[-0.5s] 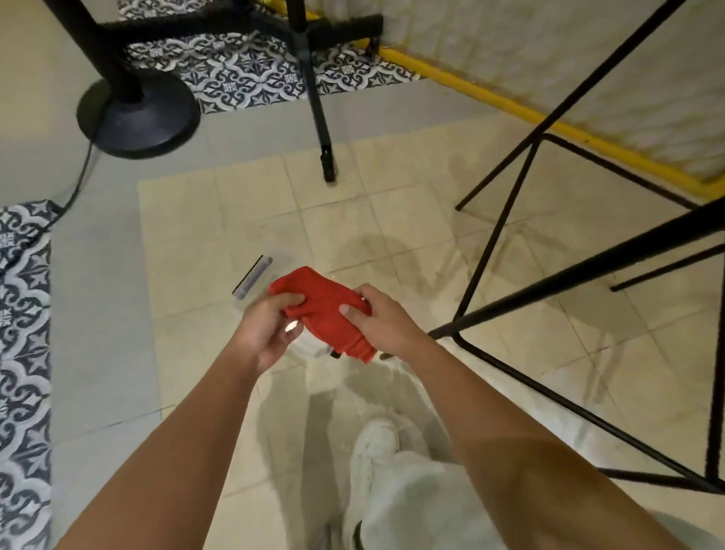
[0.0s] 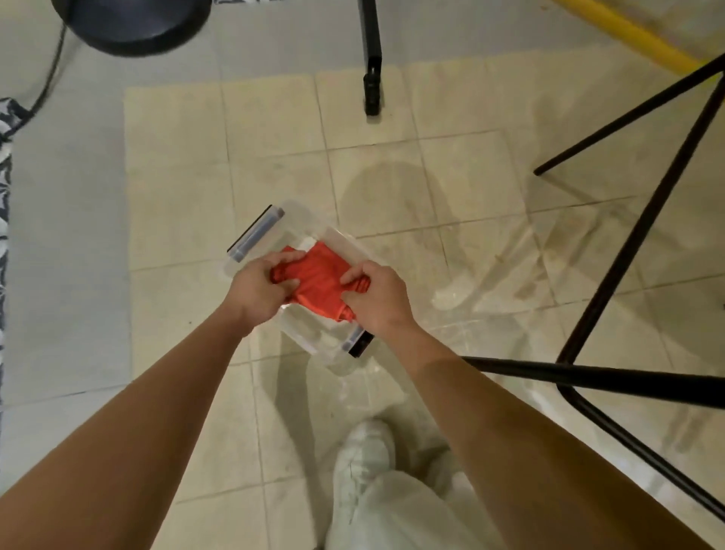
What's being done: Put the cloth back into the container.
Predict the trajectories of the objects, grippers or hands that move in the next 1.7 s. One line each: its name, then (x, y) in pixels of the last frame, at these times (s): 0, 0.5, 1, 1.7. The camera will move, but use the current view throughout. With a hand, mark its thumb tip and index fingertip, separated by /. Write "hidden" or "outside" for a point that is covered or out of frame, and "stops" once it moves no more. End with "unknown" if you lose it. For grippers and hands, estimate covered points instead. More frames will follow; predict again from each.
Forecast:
red cloth: (321, 281) (328, 276) (329, 272) (326, 264)
left hand: (295, 285)/(305, 258) (310, 275)/(325, 247) (323, 273)/(321, 249) (327, 271)/(337, 260)
right hand: (348, 293)/(339, 277) (343, 293)/(345, 283) (337, 292)/(340, 280) (326, 284)/(327, 276)

